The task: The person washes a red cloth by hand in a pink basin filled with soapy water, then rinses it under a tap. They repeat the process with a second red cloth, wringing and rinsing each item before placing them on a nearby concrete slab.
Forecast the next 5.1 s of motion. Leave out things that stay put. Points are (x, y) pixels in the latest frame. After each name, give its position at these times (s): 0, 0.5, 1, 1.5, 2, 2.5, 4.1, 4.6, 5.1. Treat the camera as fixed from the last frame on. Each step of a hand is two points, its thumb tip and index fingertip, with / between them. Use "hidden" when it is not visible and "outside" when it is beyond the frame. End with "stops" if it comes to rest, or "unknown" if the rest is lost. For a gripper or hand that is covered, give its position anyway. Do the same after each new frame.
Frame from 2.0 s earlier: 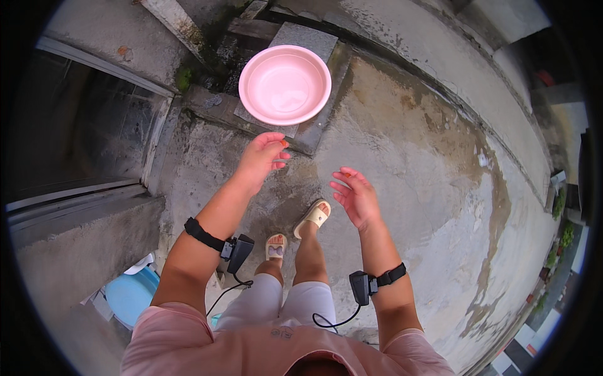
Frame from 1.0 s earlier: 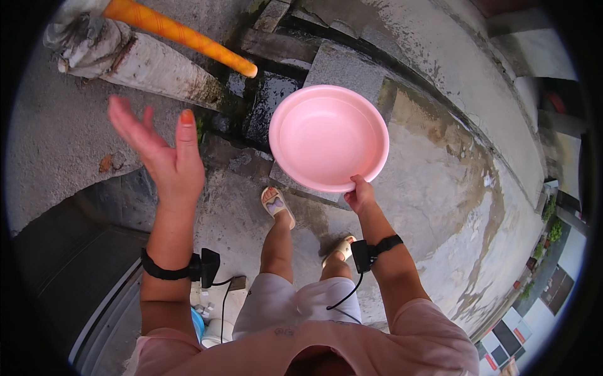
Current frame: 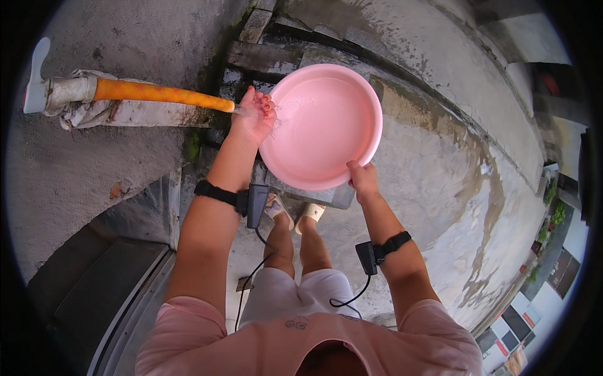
pink plastic basin: (320, 127) (273, 106) (258, 148) (280, 135) (297, 119) (284, 156) (308, 135) (305, 152) (290, 141)
left hand: (252, 89)/(258, 98) (248, 98)/(255, 100) (220, 143)/(230, 140) (250, 116)/(257, 114) (281, 95)/(290, 97) (253, 101)/(260, 101) (273, 181)/(269, 163) (268, 193)/(269, 176) (256, 185)/(254, 168)
right hand: (349, 161)/(349, 161) (276, 145)/(273, 124) (256, 91)/(260, 86) (296, 164)/(320, 125) (307, 152)/(337, 123) (324, 180)/(318, 176) (294, 161)/(287, 161) (325, 129)/(329, 126) (254, 110)/(255, 110)

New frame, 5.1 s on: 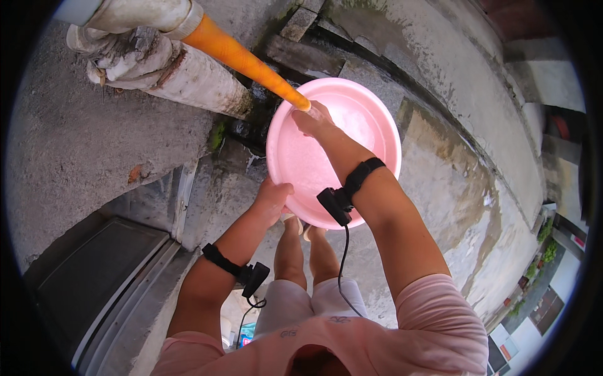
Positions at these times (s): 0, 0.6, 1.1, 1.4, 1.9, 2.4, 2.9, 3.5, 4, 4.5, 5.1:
pink plastic basin: (334, 150) (344, 121) (350, 145) (327, 138) (316, 139) (319, 152) (351, 175) (360, 254) (366, 263) (376, 275) (394, 308)
left hand: (292, 190)/(289, 171) (300, 150)/(302, 140) (303, 88)/(308, 93) (324, 111)/(320, 113) outside unknown
right hand: (297, 111)/(296, 111) (402, 150)/(410, 148) (393, 184)/(388, 178) (377, 174)/(371, 168) (378, 178)/(369, 172) (380, 195)/(370, 185) (395, 222)/(389, 212) (382, 276)/(393, 258) (374, 287)/(388, 273) (358, 285)/(371, 274) (374, 316)/(389, 312)

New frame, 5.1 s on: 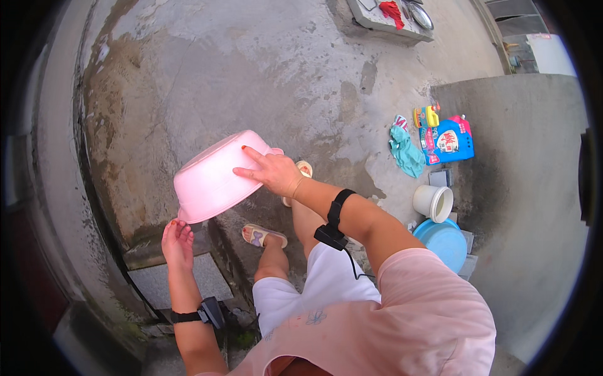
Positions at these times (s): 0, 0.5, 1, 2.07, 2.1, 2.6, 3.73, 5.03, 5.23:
pink plastic basin: (223, 176) (350, 130) (327, 79) (329, 67) (329, 67) (341, 51) stops
left hand: (172, 222)/(175, 220) (266, 112)/(267, 114) (311, 84)/(304, 91) (298, 57)/(295, 64) (299, 57)/(295, 64) outside unknown
right hand: (262, 175)/(237, 172) (366, 133)/(372, 127) (343, 103)/(341, 105) (341, 90)/(343, 94) (343, 90)/(345, 95) (385, 48)/(387, 43) outside unknown

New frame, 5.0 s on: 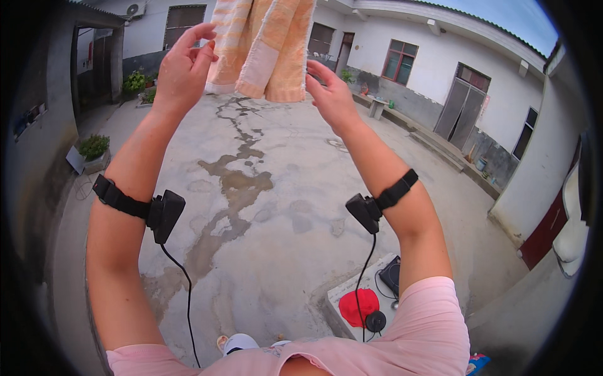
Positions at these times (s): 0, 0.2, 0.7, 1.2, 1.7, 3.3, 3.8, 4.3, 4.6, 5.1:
orange and white striped towel: (261, 45) (229, 38) (258, 25) (292, 6) (265, 81) (317, 79) hidden hidden hidden hidden
left hand: (208, 50)/(211, 33) outside (256, 28)/(269, 16) (281, 23)/(286, 15) (188, 101)/(213, 84) (265, 79)/(267, 58) unknown
right hand: (306, 83)/(308, 69) (232, 28)/(247, 12) (263, 24)/(258, 25) (288, 13)/(290, 14) (304, 130)/(315, 120) (411, 157)/(410, 136) unknown

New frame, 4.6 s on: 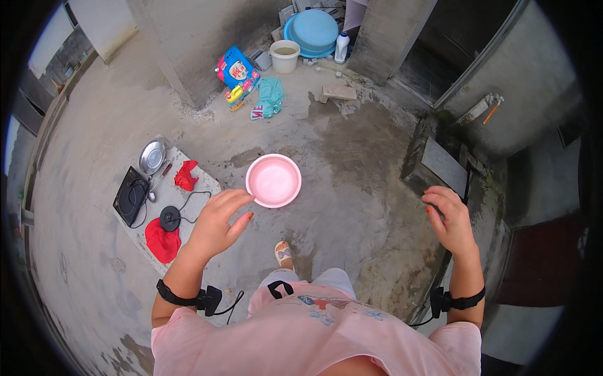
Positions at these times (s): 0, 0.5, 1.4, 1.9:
left hand: (250, 217)/(251, 199) (346, 122)/(352, 107) (272, 59)/(271, 51) (268, 68)/(266, 65)
right hand: (429, 210)/(428, 199) (451, 170)/(450, 165) (351, 51)/(349, 48) (300, 73)/(300, 76)

